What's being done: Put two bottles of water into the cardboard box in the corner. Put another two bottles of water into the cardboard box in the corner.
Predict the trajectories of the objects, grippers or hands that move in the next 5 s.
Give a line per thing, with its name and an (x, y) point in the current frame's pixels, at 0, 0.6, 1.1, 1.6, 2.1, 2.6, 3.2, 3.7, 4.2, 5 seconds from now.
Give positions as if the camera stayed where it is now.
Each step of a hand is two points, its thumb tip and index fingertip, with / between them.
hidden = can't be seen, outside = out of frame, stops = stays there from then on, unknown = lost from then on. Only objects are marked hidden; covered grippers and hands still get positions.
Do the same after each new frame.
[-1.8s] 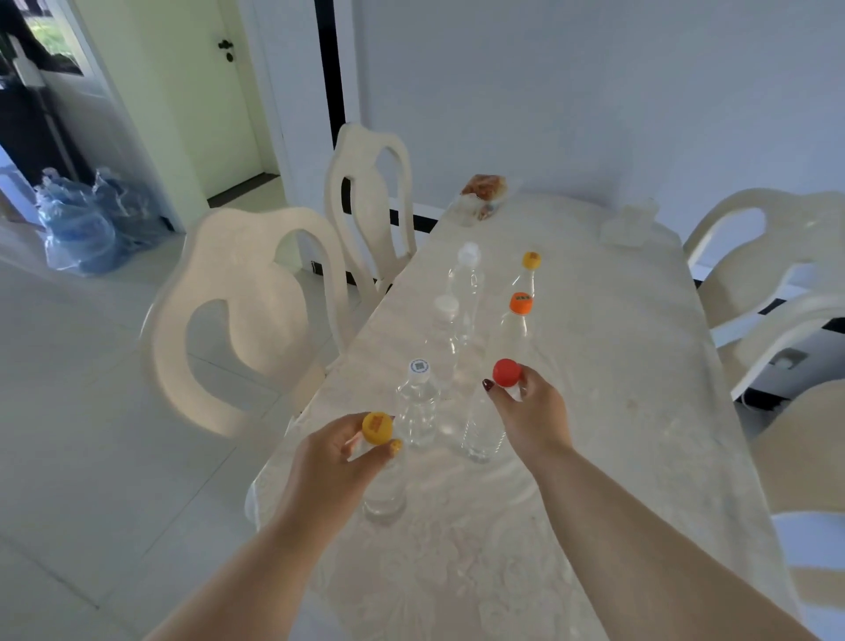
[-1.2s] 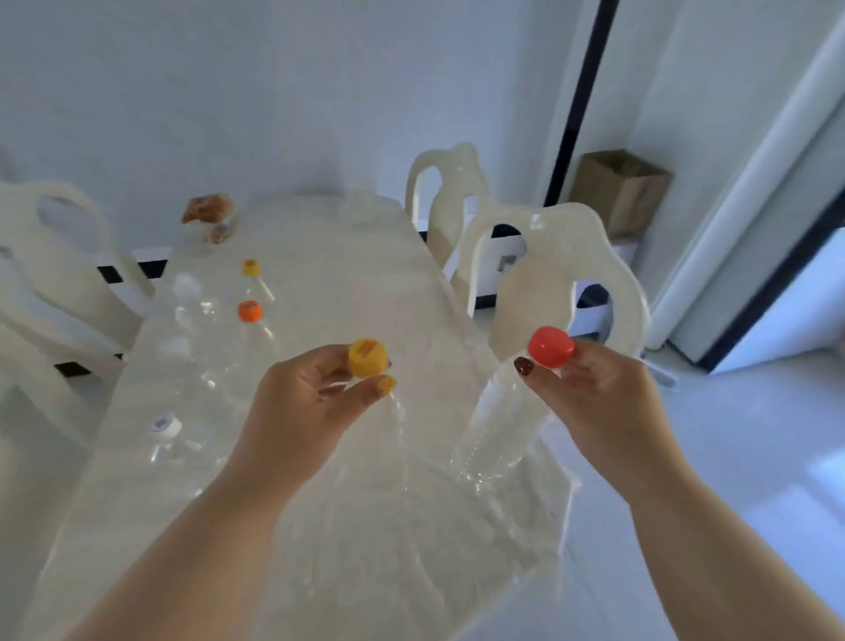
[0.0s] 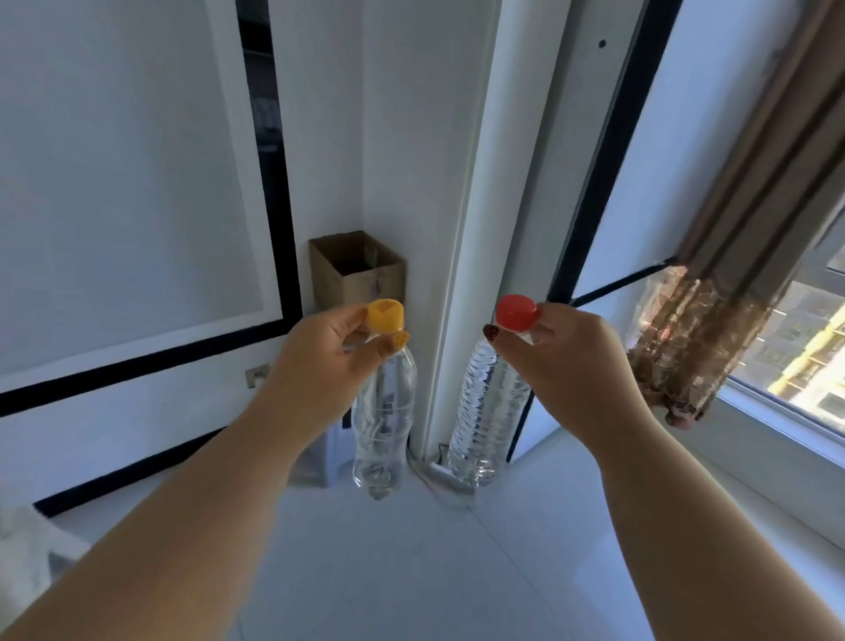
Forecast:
clear curvy bottle with yellow cap: (383, 403) (372, 202) (343, 192) (335, 242) (334, 251) (329, 243) (329, 249) (329, 249) (329, 249) hidden
ribbed clear bottle with red cap: (491, 398) (419, 202) (368, 198) (358, 249) (356, 256) (354, 248) (356, 252) (356, 252) (356, 252) hidden
left hand: (405, 333)/(404, 318) (374, 176)/(371, 180) (348, 181)/(347, 178) (336, 238)/(335, 235) (329, 246)/(329, 246) (328, 236)/(324, 229) (298, 174)/(313, 179) (308, 183)/(320, 180) (204, 305)/(249, 275) unknown
right hand: (490, 327)/(505, 337) (414, 172)/(422, 181) (365, 181)/(372, 186) (354, 244)/(356, 243) (356, 248)/(356, 248) (352, 235)/(356, 229) (373, 186)/(367, 183) (406, 191)/(395, 181) (416, 305)/(397, 279) unknown

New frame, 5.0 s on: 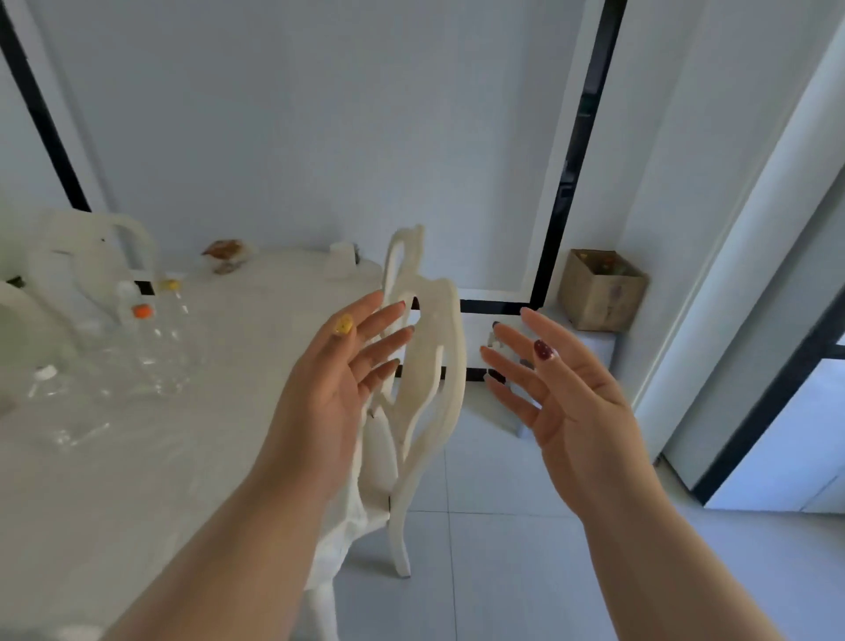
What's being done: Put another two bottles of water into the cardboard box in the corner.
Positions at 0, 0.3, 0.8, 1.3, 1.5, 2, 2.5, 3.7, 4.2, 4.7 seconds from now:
clear bottle with printed white cap: (66, 407) (66, 407) (66, 407) (66, 407) (66, 407) (55, 406) (63, 386) (502, 421) (623, 301) (640, 241)
clear bottle with orange cap: (157, 350) (157, 350) (157, 350) (157, 350) (157, 350) (148, 352) (146, 350) (628, 462) (702, 325) (707, 226)
left hand: (348, 325)/(385, 297) outside/(59, 359) outside outside outside (53, 389)/(45, 374) (57, 366)/(59, 352) (522, 373)/(529, 372) (638, 269)/(640, 269) (644, 221)/(644, 219)
right hand: (543, 354)/(524, 313) (256, 435)/(270, 375) outside (57, 322)/(57, 300) (99, 314)/(127, 301) (125, 319)/(134, 321) (128, 312)/(138, 314) (670, 399)/(676, 407) (738, 277)/(740, 283) (731, 199)/(731, 201)

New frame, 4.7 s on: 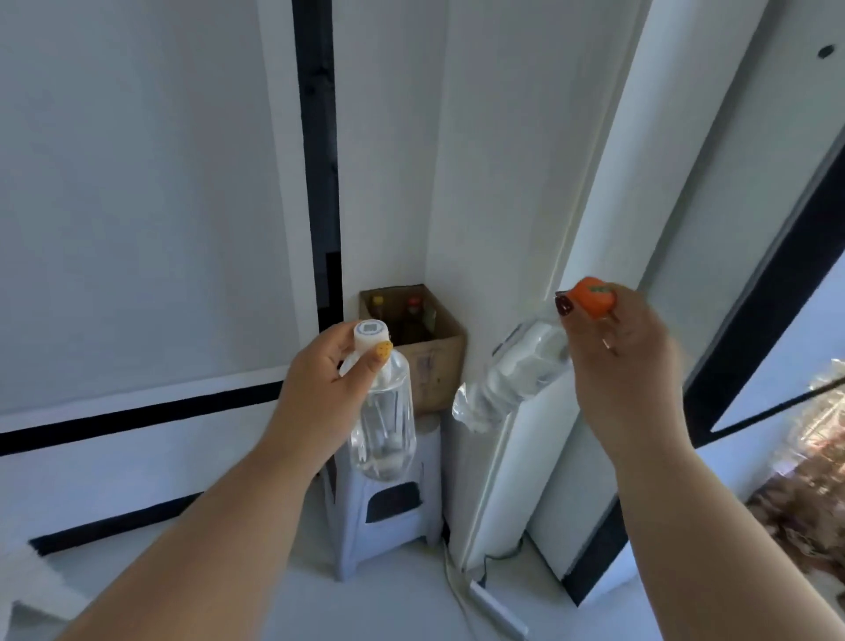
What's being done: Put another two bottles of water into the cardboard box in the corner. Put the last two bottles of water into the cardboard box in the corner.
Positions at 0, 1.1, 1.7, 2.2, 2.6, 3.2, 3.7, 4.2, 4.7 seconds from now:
clear bottle with printed white cap: (380, 404) (393, 306) hidden hidden hidden hidden (385, 338) stops
clear bottle with orange cap: (524, 362) (416, 306) (415, 326) (417, 327) (416, 328) (415, 330) (418, 329) (418, 329) hidden
left hand: (382, 345)/(388, 331) (400, 292)/(398, 285) (380, 325)/(382, 327) (380, 330)/(380, 331) (379, 326)/(382, 326) (378, 330)/(380, 331) (374, 252)/(374, 253) (335, 221)/(362, 222) (275, 296)/(328, 284)
right hand: (569, 296)/(569, 296) (415, 296)/(415, 293) (416, 320)/(416, 319) (417, 319)/(416, 315) (418, 320)/(416, 317) (420, 325)/(415, 316) (415, 262)/(414, 253) (441, 233)/(430, 228) (478, 294)/(450, 275)

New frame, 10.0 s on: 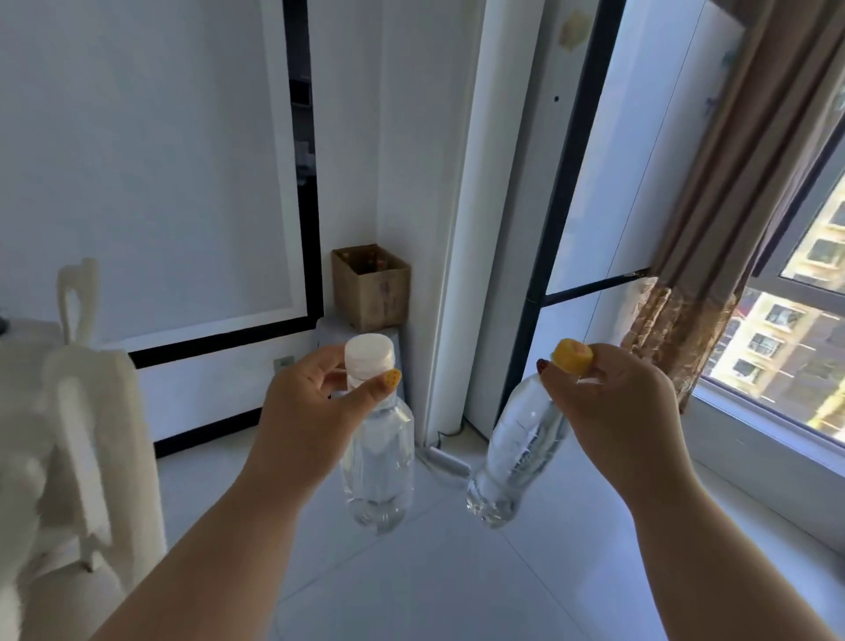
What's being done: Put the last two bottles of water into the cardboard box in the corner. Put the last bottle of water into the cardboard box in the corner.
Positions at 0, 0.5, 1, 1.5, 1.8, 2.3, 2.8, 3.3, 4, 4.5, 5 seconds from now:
clear bottle with wide white cap: (376, 437) (403, 269) (395, 216) (372, 204) (370, 222) (369, 260) (370, 264) (371, 269) (370, 266) (370, 266) hidden
clear bottle with yellow cap: (524, 436) (469, 284) (433, 216) (397, 203) (389, 223) (389, 262) (389, 269) (387, 268) stops
left hand: (397, 380)/(386, 358) (411, 251)/(403, 243) (395, 208)/(389, 201) (377, 203)/(370, 196) (375, 226)/(369, 216) (370, 264)/(369, 262) (361, 276)/(362, 278) (369, 273)/(373, 276) (345, 209)/(349, 214) (333, 185)/(350, 188) (342, 194)/(359, 199)
right hand: (549, 366)/(573, 400) (481, 245)/(491, 257) (437, 193)/(441, 198) (400, 190)/(402, 193) (391, 214)/(393, 217) (388, 258)/(392, 260) (390, 269)/(390, 268) (387, 269)/(383, 268) (381, 211)/(378, 208) (398, 187)/(390, 187) (426, 195)/(413, 191)

